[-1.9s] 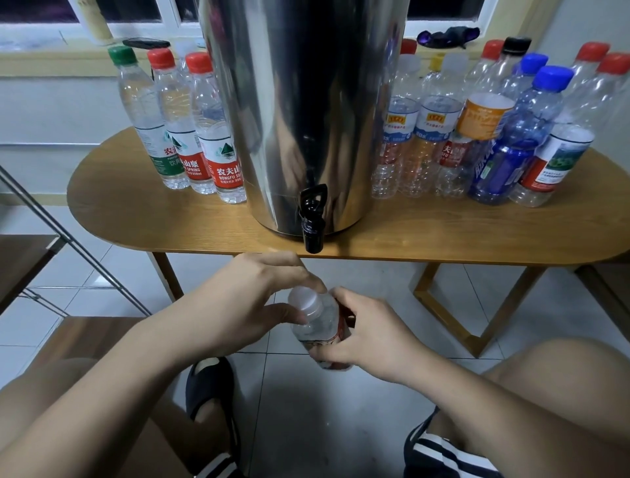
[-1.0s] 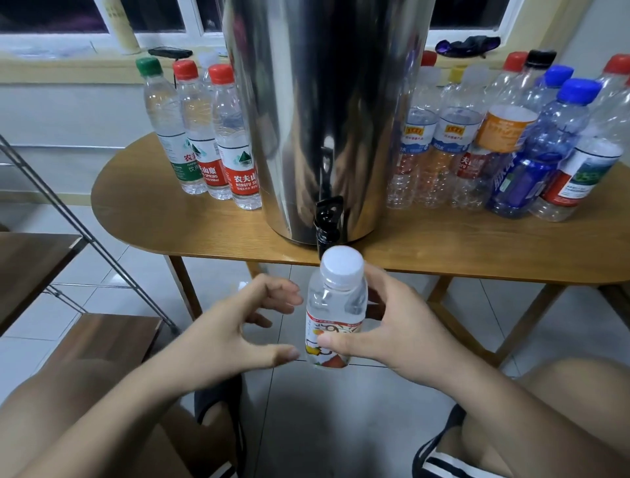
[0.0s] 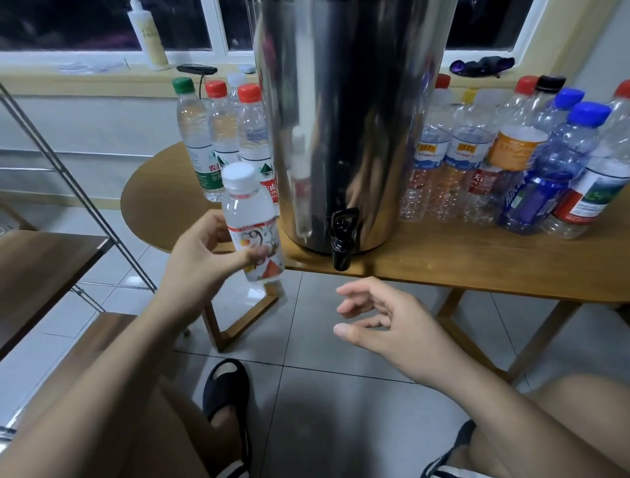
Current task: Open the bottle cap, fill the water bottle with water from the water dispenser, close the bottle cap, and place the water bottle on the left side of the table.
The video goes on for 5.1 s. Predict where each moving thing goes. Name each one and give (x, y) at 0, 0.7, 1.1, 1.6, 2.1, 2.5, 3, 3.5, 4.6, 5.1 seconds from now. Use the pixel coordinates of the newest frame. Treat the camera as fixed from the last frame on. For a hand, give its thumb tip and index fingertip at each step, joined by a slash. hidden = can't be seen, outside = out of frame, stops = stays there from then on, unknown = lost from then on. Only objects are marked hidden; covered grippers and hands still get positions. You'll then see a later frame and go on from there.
small white-capped bottle with fruit label: (253, 225) (241, 176) (247, 173) stops
clear bottle with red and white label: (597, 179) (597, 179) (597, 179) (597, 179) (611, 169) (607, 170) (577, 168) (419, 248) (368, 348) (365, 356)
red bottle cap: outside outside outside outside outside outside outside (446, 170) (344, 295) (329, 303)
left hand: (267, 252)/(251, 224) (253, 194)/(226, 180) (253, 207)/(229, 196) (315, 278)/(313, 271) (324, 285)/(320, 278) (322, 286)/(319, 279) (314, 278)/(313, 271) (314, 278)/(309, 268) (336, 311)/(336, 278) (321, 313)/(333, 293)
right hand: (341, 330)/(340, 296) (347, 328)/(345, 304) (362, 308)/(363, 286) (477, 237)/(483, 226) (548, 218)/(607, 202) (549, 213)/(598, 200) (514, 220)/(559, 200) (387, 317)/(410, 276) (346, 363)/(356, 315) (343, 365)/(347, 302)

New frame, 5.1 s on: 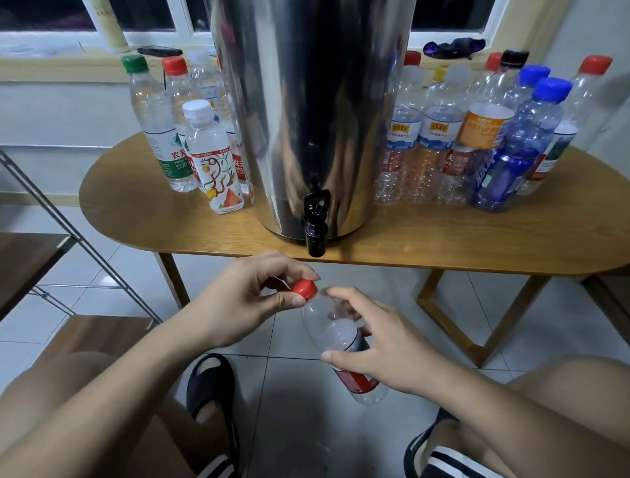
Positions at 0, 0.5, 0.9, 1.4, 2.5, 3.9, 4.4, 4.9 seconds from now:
clear bottle with red and white label: (341, 342) (340, 327) (339, 327) (338, 321) (332, 316) (325, 312) stops
red bottle cap: (304, 290) (309, 286) (306, 285) (268, 244) (268, 223) hidden hidden hidden
black dispenser tap lever: (316, 205) (316, 205) (316, 205) (316, 205) (316, 204) (313, 221) stops
left hand: (299, 301)/(309, 280) (321, 300)/(306, 283) (307, 294)/(315, 278) (278, 249)/(275, 239) (312, 225)/(308, 187) (305, 230)/(315, 212) stops
right hand: (323, 352)/(324, 289) (331, 343)/(328, 287) (329, 342)/(326, 284) (328, 333)/(331, 277) (319, 324)/(332, 269) stops

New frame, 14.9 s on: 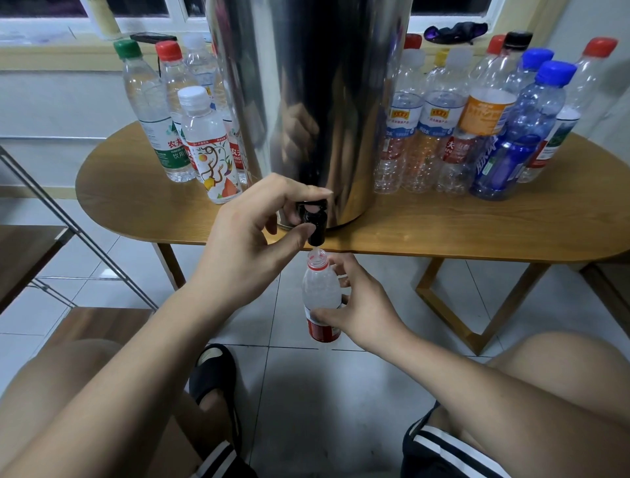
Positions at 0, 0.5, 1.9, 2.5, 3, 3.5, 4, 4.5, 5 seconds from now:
clear bottle with red and white label: (322, 299) (321, 298) (320, 315) (319, 325) (317, 324) (319, 321) (322, 319) (328, 305) (325, 302)
red bottle cap: hidden (251, 228) (285, 257) (300, 285) (296, 284) (303, 281) (305, 280) (327, 259) (328, 253)
black dispenser tap lever: (312, 209) (314, 193) stops
left hand: (307, 227)/(323, 193) (287, 220)/(296, 180) (288, 264)/(287, 251) (306, 298)/(306, 277) (315, 300)/(300, 284) (319, 298)/(305, 277) (308, 290)/(311, 273) (277, 309)/(290, 274) (332, 329)/(318, 286)
right hand: (310, 308)/(322, 260) (308, 309)/(322, 261) (310, 328)/(321, 274) (304, 342)/(309, 286) (303, 340)/(305, 287) (307, 336)/(310, 285) (311, 332)/(315, 279) (318, 320)/(327, 265) (315, 320)/(326, 261)

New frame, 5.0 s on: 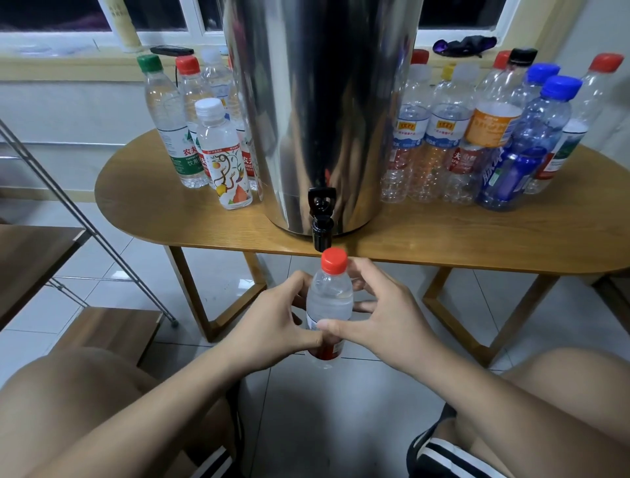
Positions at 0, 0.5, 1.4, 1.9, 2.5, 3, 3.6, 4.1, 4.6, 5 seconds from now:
clear bottle with red and white label: (330, 306) (250, 224) (194, 142) stops
red bottle cap: (334, 259) (237, 157) (169, 75) stops
blue bottle with wide blue cap: (525, 147) (525, 147) (525, 147) (525, 147) (525, 147) (526, 147) (530, 146) (382, 225) (318, 304) (321, 318)
left hand: (336, 334)/(324, 291) (263, 252)/(249, 202) (211, 152)/(190, 136) (223, 199)/(189, 173) (286, 258)/(285, 247) (288, 260)/(289, 249) (286, 259)/(285, 247) (288, 258)/(286, 245) (286, 267)/(298, 248) (300, 287)/(312, 267)
right hand: (319, 324)/(331, 266) (325, 318)/(327, 278) (328, 315)/(326, 287) (343, 290)/(344, 274) (471, 196)/(479, 192) (491, 181)/(532, 164) (486, 190)/(526, 170) (364, 282)/(387, 243) (317, 344)/(332, 306) (312, 337)/(321, 284)

